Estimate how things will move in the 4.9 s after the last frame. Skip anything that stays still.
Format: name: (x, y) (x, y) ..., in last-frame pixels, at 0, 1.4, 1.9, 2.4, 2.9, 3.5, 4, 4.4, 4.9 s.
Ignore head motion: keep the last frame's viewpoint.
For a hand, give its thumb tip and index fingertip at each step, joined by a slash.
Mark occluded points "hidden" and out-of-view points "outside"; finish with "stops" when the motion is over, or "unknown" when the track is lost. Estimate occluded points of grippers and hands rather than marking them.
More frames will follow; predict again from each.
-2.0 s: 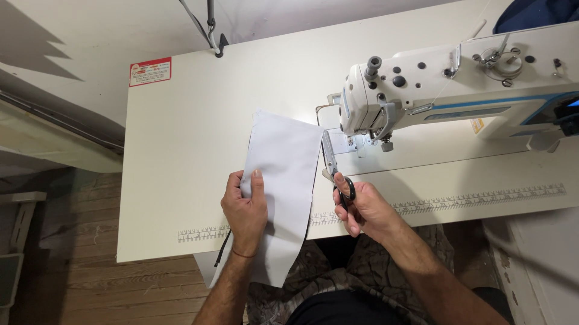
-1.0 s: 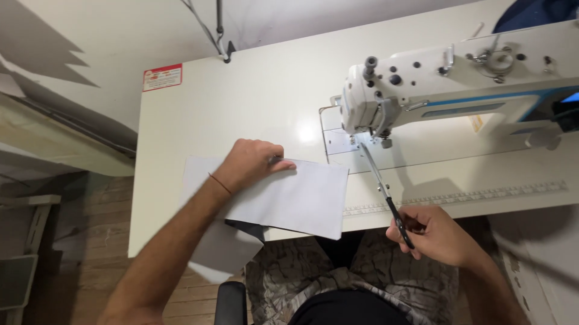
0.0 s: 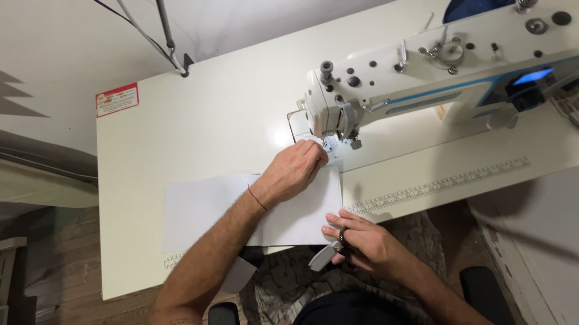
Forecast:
black-handled scissors: (334, 247) (344, 208) (378, 190) (448, 149) stops
black and white fabric strip with eyelets: (262, 212) (257, 212) (260, 209) (260, 209) (258, 210) (265, 206) (256, 224) (261, 230) (263, 232)
left hand: (322, 159)/(320, 162) (323, 162)/(322, 166) (305, 146)/(307, 146) (257, 124)/(246, 105) (324, 161)/(319, 159) (277, 129)/(274, 111) (193, 259)/(163, 247) (187, 257)/(179, 252) (210, 250)/(209, 248)
right hand: (332, 258)/(326, 231) (373, 225)/(357, 261) (378, 228)/(373, 238) (467, 174)/(475, 163) (332, 227)/(330, 199) (339, 212)/(337, 194) (329, 216)/(320, 206) (318, 234)/(311, 214) (285, 271)/(300, 221)

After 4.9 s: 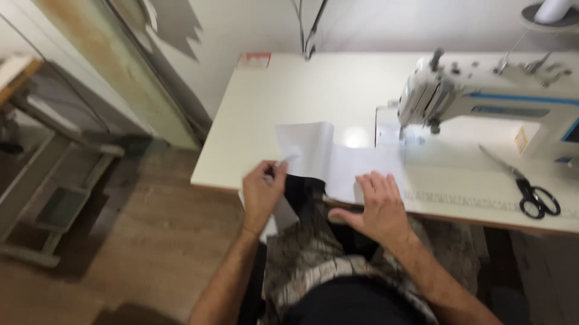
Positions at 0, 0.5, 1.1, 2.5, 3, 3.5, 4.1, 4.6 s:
black and white fabric strip with eyelets: (326, 172) (352, 186) (364, 181) (367, 165) (332, 159) (354, 178) (366, 169) (377, 159)
left hand: (285, 165)/(282, 166) (322, 198)/(320, 187) (279, 178)/(286, 158) (370, 178)/(388, 155) (359, 180)/(372, 169) (374, 189)/(385, 160) (388, 185)/(397, 154) (409, 169)/(406, 139)
right hand: (330, 213)/(357, 180) (392, 186)/(392, 212) (466, 188)/(456, 188) (449, 151)/(447, 152) (425, 152)/(422, 134) (515, 200)/(527, 185) (385, 193)/(397, 151) (406, 176)/(411, 139)

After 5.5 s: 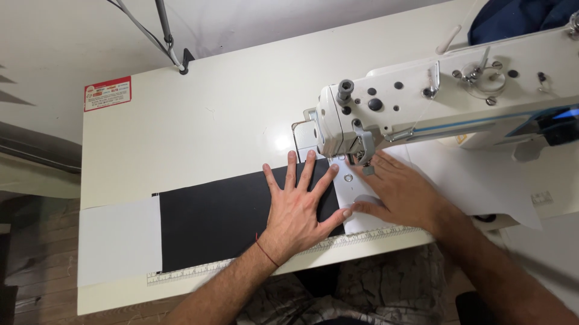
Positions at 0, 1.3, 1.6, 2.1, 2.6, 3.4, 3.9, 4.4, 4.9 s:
black and white fabric strip with eyelets: (312, 200) (305, 198) (304, 196) (309, 187) (306, 177) (301, 163) (299, 155) (297, 152) (297, 158)
left hand: (349, 214)/(336, 168) (347, 211)/(339, 164) (349, 206)/(341, 161) (347, 203)/(323, 146) (346, 194)/(324, 138) (342, 185)/(321, 135) (339, 178)/(318, 120) (338, 182)/(315, 116) (337, 195)/(324, 141)
right hand: (349, 209)/(353, 168) (479, 179)/(500, 159) (350, 226)/(363, 179) (339, 222)/(362, 168) (340, 212)/(363, 162) (461, 219)/(473, 191) (492, 197)/(516, 160) (494, 187)/(498, 165) (482, 195)/(513, 161)

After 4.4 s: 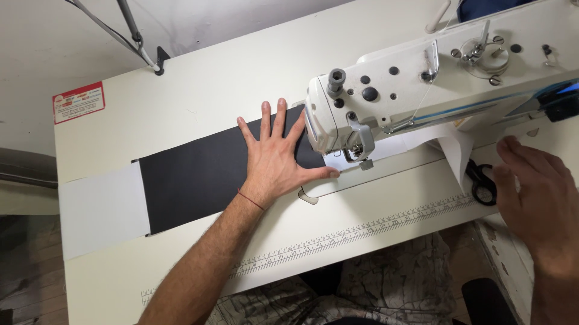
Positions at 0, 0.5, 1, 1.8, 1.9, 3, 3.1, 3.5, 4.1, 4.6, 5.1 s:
black-handled scissors: (473, 170) (473, 170) (473, 170) (473, 170) (473, 170) (473, 170) (473, 170) (480, 175) (479, 220) (488, 267) outside
black and white fabric strip with eyelets: (291, 147) (292, 153) (289, 142) (282, 131) (281, 130) (284, 134) (283, 134) (279, 134) (268, 144) (257, 158) (252, 150)
left hand: (337, 175)/(307, 107) (337, 189)/(319, 133) (337, 186)/(315, 134) (334, 182)/(310, 108) (333, 182)/(309, 107) (332, 179)/(311, 116) (332, 179)/(310, 114) (332, 171)/(307, 109) (332, 172)/(302, 107) (325, 161)/(283, 110) (290, 137)/(267, 115)
right hand: (500, 167)/(501, 143) (489, 176)/(519, 138) (490, 170)/(521, 132) (491, 167)/(518, 133) (496, 166)/(517, 135) (498, 178)/(514, 167) (494, 183)/(505, 174) (491, 196)/(495, 175) (484, 224)/(499, 218) (480, 244)/(484, 241) (408, 289)/(395, 301)

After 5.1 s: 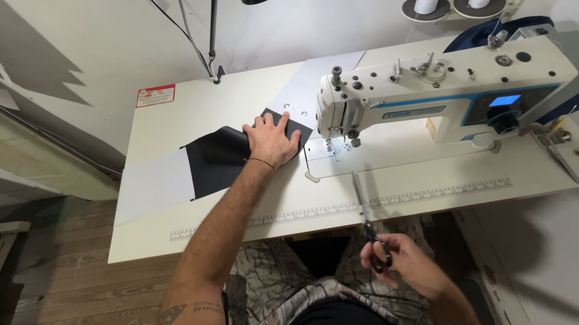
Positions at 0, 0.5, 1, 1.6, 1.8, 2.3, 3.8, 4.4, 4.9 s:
black-handled scissors: (365, 215) (332, 189) (313, 162) (311, 165) (312, 170) (309, 170) (250, 154) (247, 150) (239, 143)
black and white fabric strip with eyelets: (270, 138) (270, 151) (271, 156) (273, 162) (272, 162) (268, 172) (256, 161) stops
left hand: (299, 130)/(285, 116) (293, 144)/(270, 132) (294, 145)/(262, 140) (290, 150)/(258, 149) (288, 153)/(261, 155) (230, 139)/(237, 132) (225, 130)/(225, 133) stops
right hand: (374, 243)/(365, 261) (345, 196)/(336, 226) (315, 164)/(317, 193) (310, 172)/(313, 196) (312, 182)/(316, 209) (315, 194)/(322, 207) (271, 143)/(273, 178) (271, 140)/(260, 171) (262, 133)/(249, 166)

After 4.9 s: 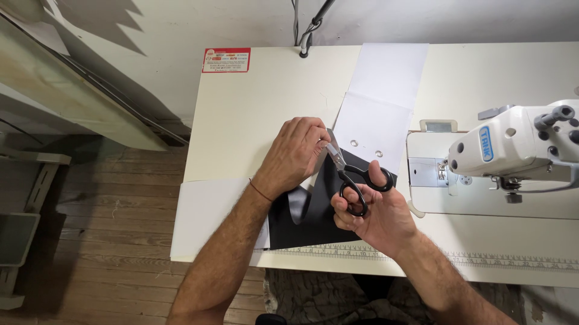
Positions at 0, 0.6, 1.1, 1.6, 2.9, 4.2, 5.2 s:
black-handled scissors: (339, 162) (360, 178) (358, 205) (357, 225) (395, 112) (369, 155) (355, 225)
black and white fabric strip with eyelets: (348, 181) (356, 209) (356, 209) (356, 209) (356, 209) (356, 209) (354, 214)
left hand: (327, 142)/(324, 142) (300, 120)/(292, 85) (289, 104)/(261, 81) (343, 122)/(343, 119) (341, 112)/(339, 118) (343, 117)/(337, 122) (349, 145)/(341, 126)
right hand: (378, 161)/(352, 199) (357, 210)/(358, 221) (361, 244)/(369, 250) (362, 265)/(377, 273) (383, 130)/(378, 150) (373, 187)/(391, 184) (375, 260)/(383, 249)

